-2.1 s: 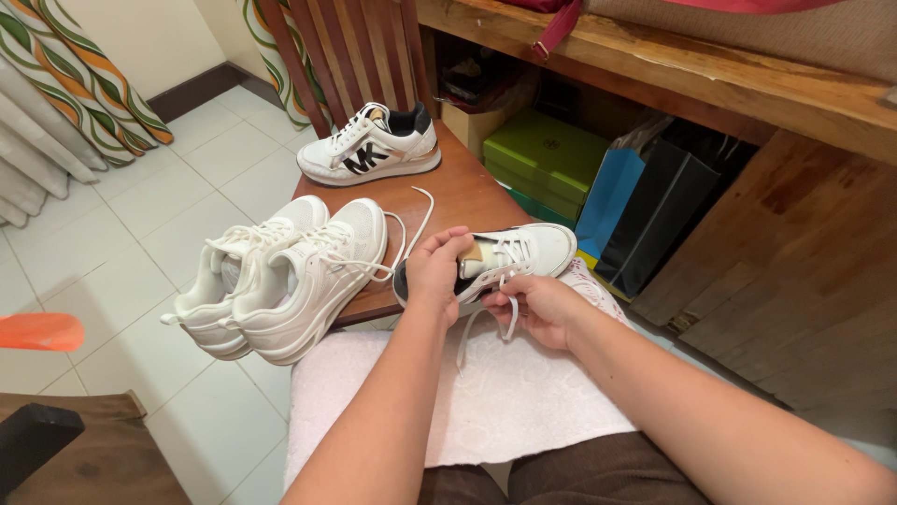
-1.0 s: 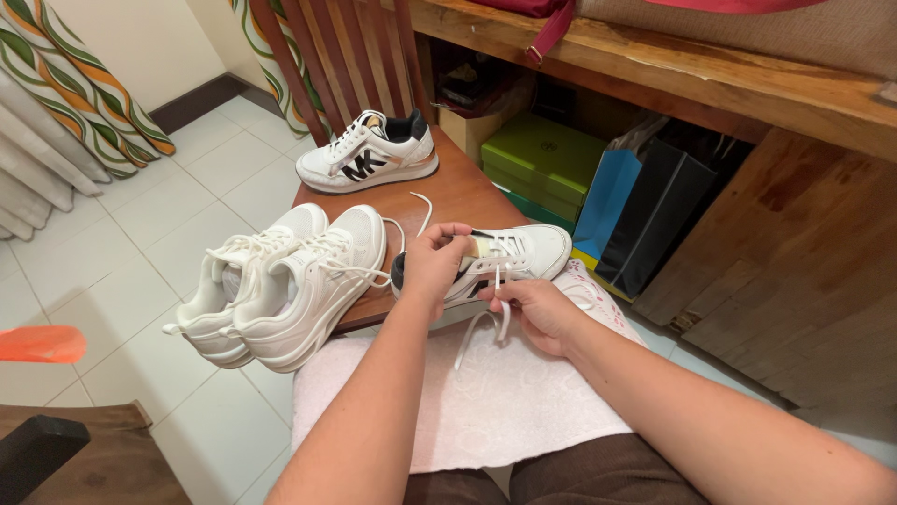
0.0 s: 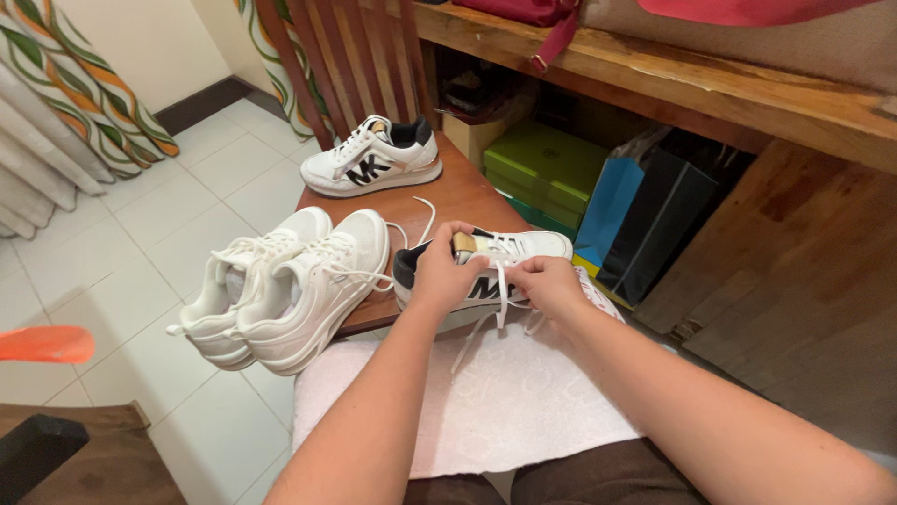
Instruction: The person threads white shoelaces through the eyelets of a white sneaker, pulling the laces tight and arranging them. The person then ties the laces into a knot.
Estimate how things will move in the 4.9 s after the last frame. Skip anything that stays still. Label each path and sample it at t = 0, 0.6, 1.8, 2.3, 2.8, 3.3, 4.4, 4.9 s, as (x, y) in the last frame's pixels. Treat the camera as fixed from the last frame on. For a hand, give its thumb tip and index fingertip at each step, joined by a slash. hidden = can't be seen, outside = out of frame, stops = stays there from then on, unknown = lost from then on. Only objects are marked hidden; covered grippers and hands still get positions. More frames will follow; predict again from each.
white MK sneaker with black heel: (485, 272) (483, 271) (479, 276) (474, 288) (474, 288) (474, 288) (483, 266) (485, 266)
white shoelace: (503, 274) (500, 261) (527, 167) (491, 194) (530, 206) (574, 246) (506, 272) (506, 273)
left hand: (485, 260)/(466, 233) (479, 257)/(461, 229) (475, 227)/(474, 232) (501, 127)/(512, 147) (521, 236)/(524, 256) (532, 300)/(534, 307) (478, 240)/(475, 225) (476, 240)/(475, 224)
right hand: (505, 271)/(510, 279) (509, 258)/(518, 255) (616, 97)/(598, 102) (563, 123)/(551, 148) (558, 143)/(548, 150) (648, 108)/(640, 112) (500, 245)/(512, 246) (497, 244)/(508, 245)

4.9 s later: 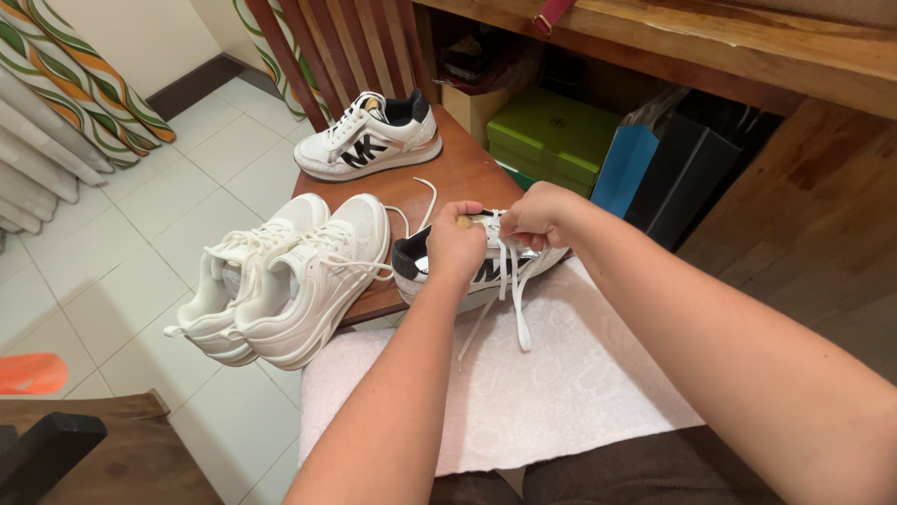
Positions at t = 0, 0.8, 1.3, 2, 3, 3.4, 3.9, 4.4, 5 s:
white shoelace: (512, 262) (506, 265) (507, 261) (501, 239) (393, 158) (406, 158) (495, 96) (554, 144) (551, 173)
left hand: (478, 228)/(477, 211) (472, 229)/(475, 212) (474, 228)/(476, 211) (478, 231)/(476, 216) (249, 68)/(271, 79) (272, 59)/(290, 64) (497, 110)/(486, 117) (554, 170)/(545, 191) (554, 180)/(554, 207)
right hand: (501, 231)/(512, 232) (499, 232)/(507, 234) (497, 224)/(500, 216) (494, 165)/(495, 166) (515, 223)/(506, 227) (508, 232)/(503, 225) (510, 107)/(491, 102) (568, 64)/(556, 76) (595, 87)/(560, 96)

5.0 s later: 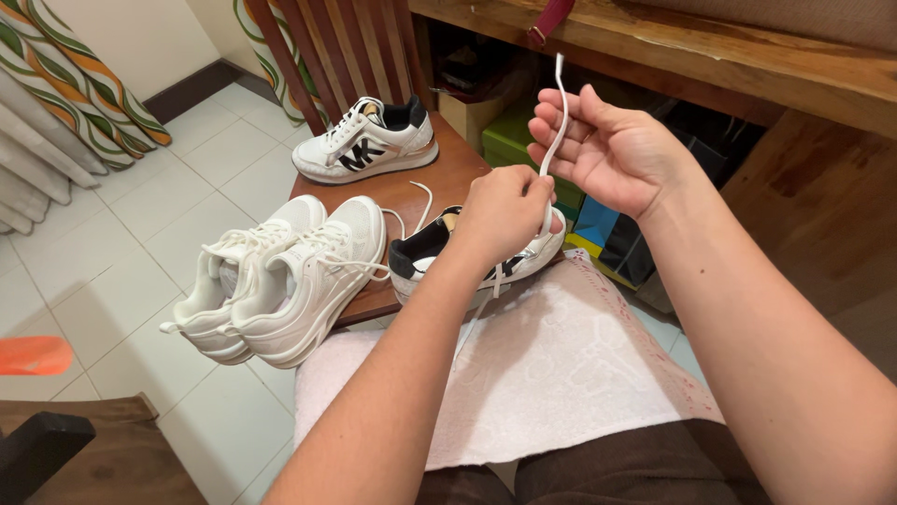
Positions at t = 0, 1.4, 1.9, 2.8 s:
white shoelace: (545, 171) (501, 254) (498, 251) (497, 246)
left hand: (548, 178)/(548, 204) (470, 203)/(468, 200) (471, 202)/(470, 200) (443, 176)/(435, 179)
right hand: (588, 90)/(555, 99) (485, 216)/(493, 224) (480, 217)/(491, 225) (478, 215)/(485, 227)

